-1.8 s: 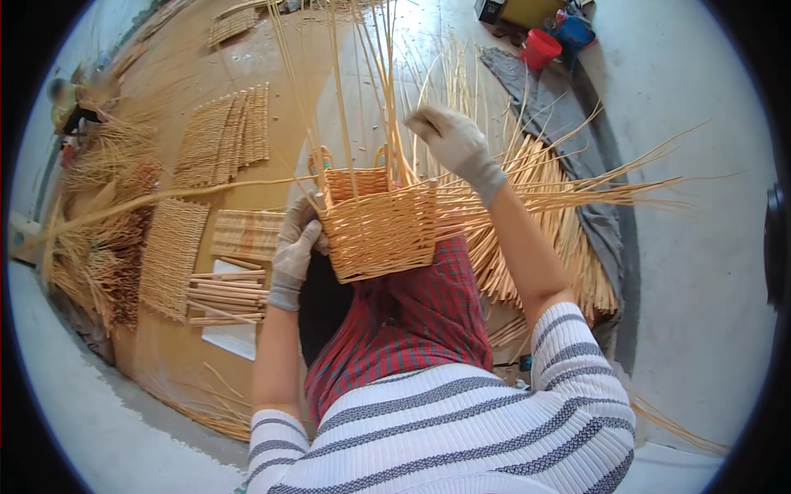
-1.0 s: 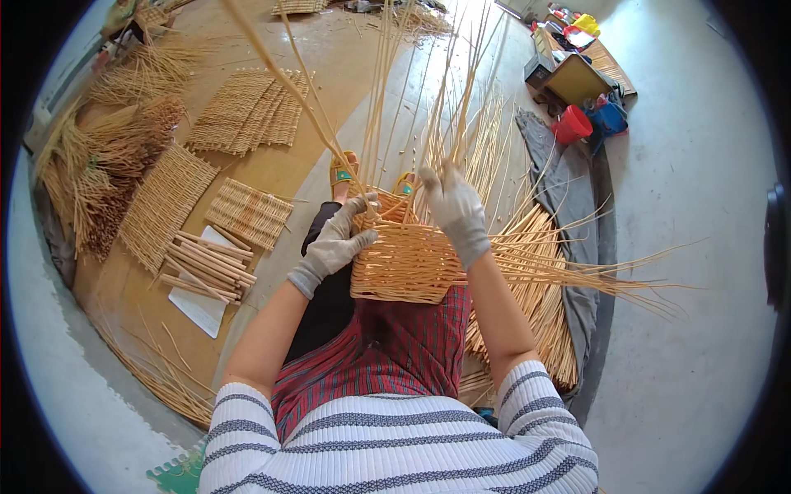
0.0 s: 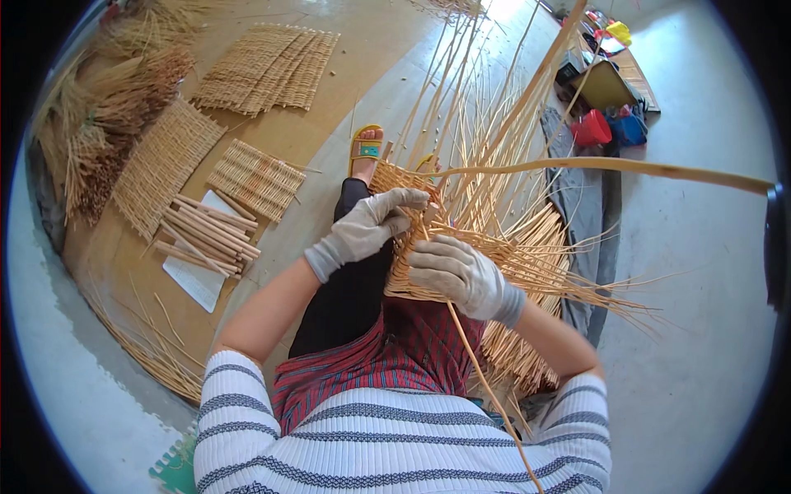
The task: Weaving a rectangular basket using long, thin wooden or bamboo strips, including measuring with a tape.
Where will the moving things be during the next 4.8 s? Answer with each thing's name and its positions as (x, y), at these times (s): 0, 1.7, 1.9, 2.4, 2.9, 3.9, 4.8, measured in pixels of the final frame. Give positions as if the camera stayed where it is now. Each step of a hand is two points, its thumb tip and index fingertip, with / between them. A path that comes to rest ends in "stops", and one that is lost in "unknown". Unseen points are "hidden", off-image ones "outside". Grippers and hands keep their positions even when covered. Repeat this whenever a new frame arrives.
rectangular woven wicker basket: (433, 241) (431, 252) (434, 253) (425, 245) (438, 257) (438, 256) (443, 251)
left hand: (407, 226)/(425, 202) (420, 221)/(425, 205) (410, 215)/(408, 201) (456, 252)/(477, 221) (394, 224)/(389, 205) (422, 213)/(411, 191) (373, 178)/(377, 170)
right hand: (430, 287)/(413, 269) (496, 179)/(530, 154) (517, 243)/(517, 236) (520, 215)/(537, 208) (435, 231)/(440, 203) (478, 218)/(475, 215) (405, 245)/(398, 227)

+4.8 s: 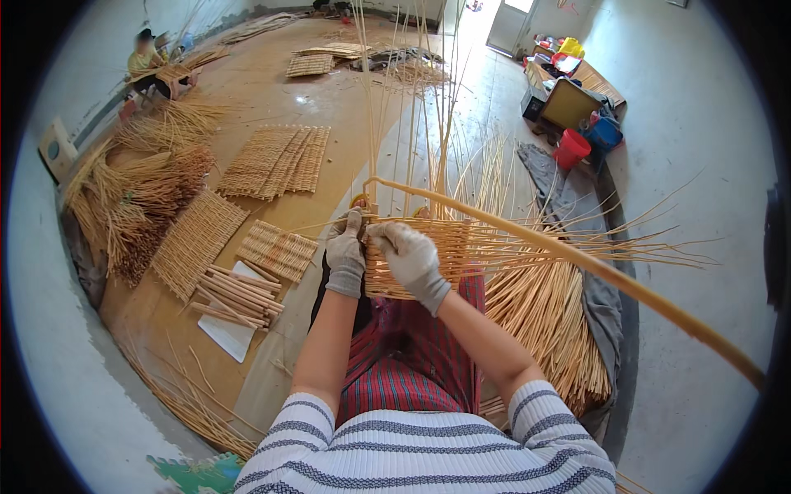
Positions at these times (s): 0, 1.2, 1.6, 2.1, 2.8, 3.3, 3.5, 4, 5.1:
rectangular woven wicker basket: (417, 256) (409, 264) (402, 264) (405, 263) (410, 254) (408, 258) (404, 261) (395, 261) (416, 267)
left hand: (356, 215)/(358, 209) (362, 213)/(369, 212) (361, 210)/(372, 209) (367, 208)/(376, 210) (378, 238)/(368, 221) (378, 249)/(379, 224) (381, 243)/(380, 235) (387, 228)/(381, 233) (432, 258)/(437, 228)
right hand: (375, 244)/(366, 230) (356, 165)/(357, 154) (355, 182)/(351, 177) (351, 148)/(352, 150) (461, 236)/(464, 230) (454, 236)/(456, 232) (456, 235)/(460, 231) (464, 221)/(463, 214) (453, 390)/(459, 385)

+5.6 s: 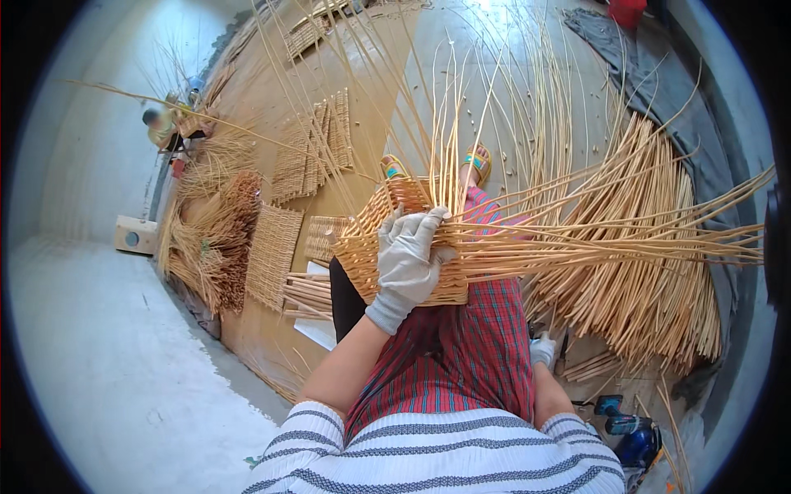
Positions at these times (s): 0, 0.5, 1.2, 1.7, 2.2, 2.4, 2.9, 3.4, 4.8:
rectangular woven wicker basket: (398, 247) (384, 271) (369, 356) (363, 295) (360, 214) (392, 174) (435, 219) (442, 224) (405, 243)
blue and white tape measure: hidden hidden (512, 262) (542, 198) (576, 97) (543, 108) (537, 147) (557, 160) (493, 363)
left hand: (452, 249)/(443, 209) (455, 252)/(436, 227) (437, 371)/(434, 346) (283, 297)/(278, 280) (170, 166)/(198, 146) (263, 139)/(288, 121) (341, 175)/(356, 165) (337, 189)/(348, 185) (380, 293)/(363, 273)
right hand: (529, 340)/(541, 335) (542, 343)/(540, 338) (490, 257)/(490, 256) (489, 218)/(488, 224) (566, 75)/(520, 102) (544, 87)/(526, 86) (541, 134)/(519, 146) (560, 152)/(539, 162) (471, 365)/(464, 317)

